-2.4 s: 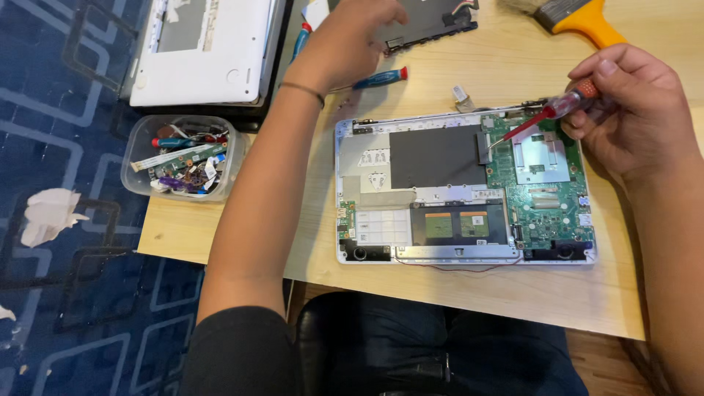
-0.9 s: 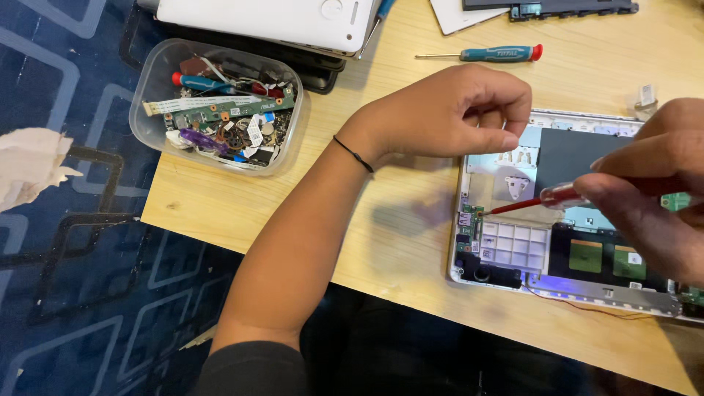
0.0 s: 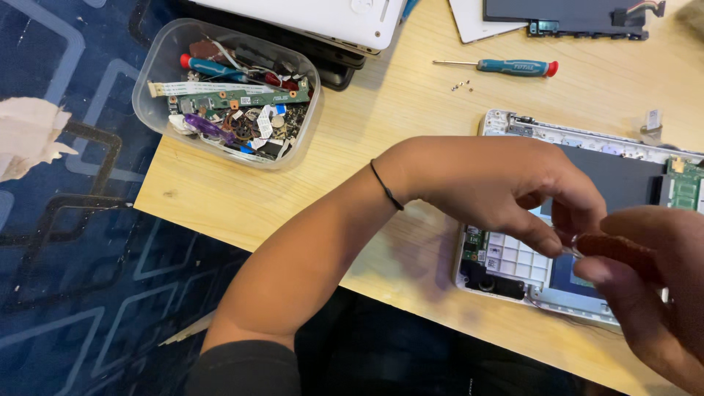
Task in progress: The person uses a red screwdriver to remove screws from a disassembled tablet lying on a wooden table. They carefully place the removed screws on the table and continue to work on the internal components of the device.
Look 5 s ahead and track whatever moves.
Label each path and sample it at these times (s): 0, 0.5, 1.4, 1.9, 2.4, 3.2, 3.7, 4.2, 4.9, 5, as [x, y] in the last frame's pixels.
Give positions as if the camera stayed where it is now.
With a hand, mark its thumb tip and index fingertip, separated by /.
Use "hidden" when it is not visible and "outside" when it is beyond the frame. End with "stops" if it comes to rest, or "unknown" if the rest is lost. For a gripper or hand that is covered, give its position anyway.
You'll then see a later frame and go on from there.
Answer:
red screwdriver with clear neck: [576, 244] [566, 243] [578, 222] [567, 225] hidden hidden hidden [565, 256] [606, 282] [594, 299]
left hand: [564, 258]/[583, 258] [517, 47]/[528, 29] [558, 232]/[570, 218] [551, 232]/[565, 233] [567, 234]/[574, 212] [568, 239]/[589, 244] [531, 247]/[571, 246] [570, 261]/[543, 249] [566, 255]/[605, 225] [565, 247]/[605, 224]
right hand: [589, 271]/[607, 223] [583, 273]/[611, 235] [591, 244]/[594, 205] unknown

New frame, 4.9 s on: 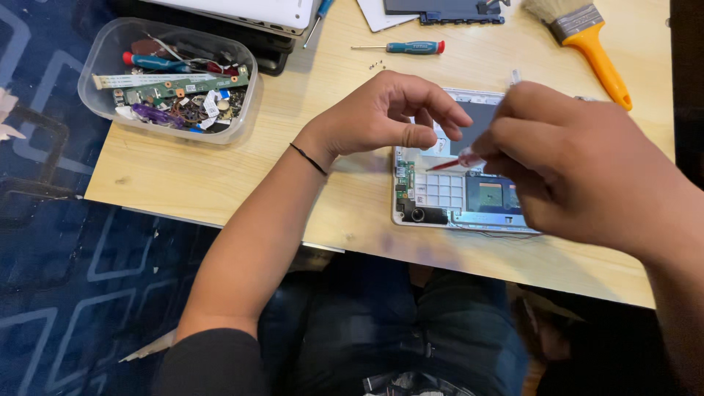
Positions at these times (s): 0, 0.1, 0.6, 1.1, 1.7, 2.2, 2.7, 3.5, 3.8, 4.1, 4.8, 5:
red screwdriver with clear neck: [471, 160] [465, 170] [445, 179] [444, 180] hidden hidden [427, 187] hidden hidden hidden hidden hidden
left hand: [441, 143]/[463, 122] [439, 137]/[462, 119] [434, 164]/[454, 163] [431, 171]/[450, 165] [423, 196]/[431, 192] [414, 195]/[434, 167] [413, 195]/[425, 186] [429, 189]/[441, 187] [429, 186]/[450, 177] [431, 190]/[451, 178] [433, 190]/[456, 175] [428, 190]/[442, 192]
right hand: [521, 166]/[481, 158] [507, 170]/[472, 167] [471, 180]/[448, 176] [478, 180]/[452, 175] [476, 210]/[453, 189] [458, 197]/[411, 184] [438, 206]/[422, 149] [450, 193]/[405, 160] [467, 183]/[416, 150] [468, 179]/[453, 178] [448, 161]/[448, 158] [474, 172]/[416, 162]

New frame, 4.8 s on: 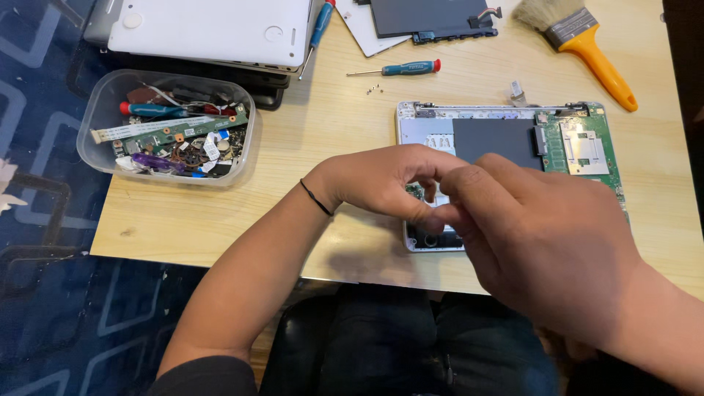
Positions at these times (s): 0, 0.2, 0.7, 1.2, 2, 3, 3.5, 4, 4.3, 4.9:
red screwdriver with clear neck: hidden hidden hidden [471, 154] [467, 178] [442, 180] [450, 188] [448, 184] [449, 186] [457, 185]
left hand: [448, 226]/[469, 207] [442, 226]/[456, 226] [444, 229]/[475, 200] [410, 162]/[417, 169] [377, 98]/[352, 108] [426, 186]/[438, 184] [430, 201]/[438, 196] [430, 198]/[434, 190] [432, 197]/[436, 191] [441, 185]/[451, 175]
right hand: [462, 199]/[462, 196] [491, 212]/[430, 206] [457, 199]/[446, 190] [502, 141]/[490, 140] [488, 172]/[481, 162] [468, 173]/[445, 175] [444, 192]/[467, 188] [449, 173]/[473, 180] [453, 172]/[472, 181] [478, 179]/[482, 167]

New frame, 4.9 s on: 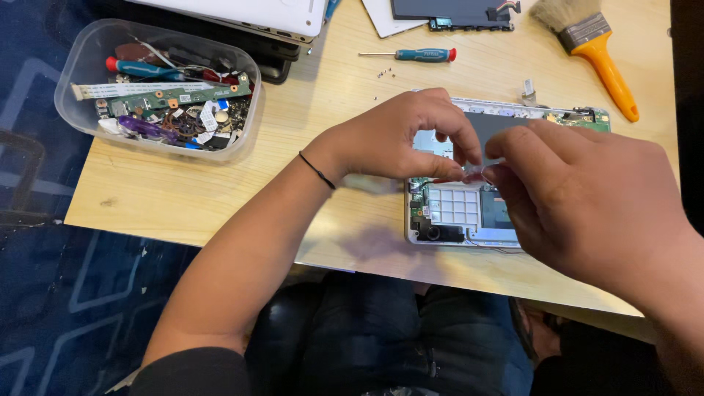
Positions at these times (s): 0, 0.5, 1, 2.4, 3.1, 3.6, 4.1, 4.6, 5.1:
red screwdriver with clear neck: [480, 176] [477, 176] [482, 170] [476, 159] [482, 168] [493, 164] [486, 137] [537, 47] [508, 62]
left hand: [462, 174]/[475, 165] [462, 167]/[479, 180] [478, 172]/[496, 168] [484, 185]/[469, 157] [481, 192]/[472, 166] [467, 168]/[486, 170] [473, 170]/[486, 140] [385, 53]/[398, 39] [356, 45]/[370, 22]
right hand: [503, 172]/[508, 159] [509, 183]/[504, 161] [508, 180]/[527, 154] [503, 165]/[467, 147] [525, 166]/[525, 160] [560, 161]/[504, 156] [493, 129]/[477, 119] [558, 34]/[562, 19] [528, 66]/[516, 53]

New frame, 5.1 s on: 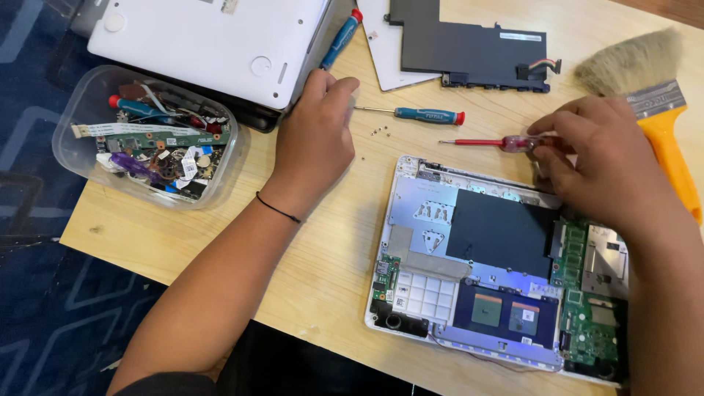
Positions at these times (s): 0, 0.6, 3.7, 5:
red screwdriver with clear neck: [519, 144] [490, 148] stops
teal precision screwdriver with red cap: [410, 113] [410, 113] hidden [472, 267]
left hand: [337, 113]/[354, 91] [340, 123]/[356, 121] [359, 146]/[366, 148] [431, 362]/[427, 258]
right hand: [543, 152]/[532, 134] [499, 170]/[488, 134] unknown

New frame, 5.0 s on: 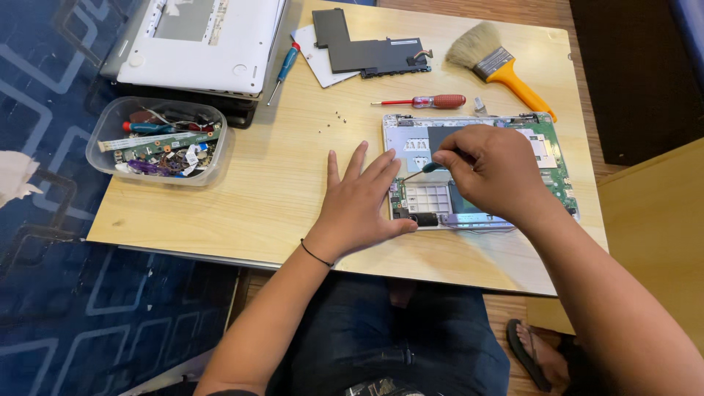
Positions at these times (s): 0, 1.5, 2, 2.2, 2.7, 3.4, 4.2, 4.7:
red screwdriver with clear neck: [420, 102] [420, 102] [420, 102] [420, 102] [420, 102] [420, 102] [439, 86] [434, 155]
teal precision screwdriver with red cap: [430, 168] [416, 171] [411, 169] hidden hidden hidden [330, 85] [326, 119]
left hand: [419, 228]/[396, 165] [410, 228]/[396, 164] [411, 165]/[416, 166] [424, 172]/[425, 170] [410, 169]/[409, 168] [419, 163]/[411, 152] [312, 107]/[322, 64] [383, 120]/[395, 117]
right hand: [439, 148]/[438, 150] [422, 159]/[429, 162] [421, 164]/[417, 173] [421, 158]/[427, 156] [414, 152]/[435, 152] [408, 142]/[425, 136] [461, 77]/[459, 71] [450, 142]/[448, 146]

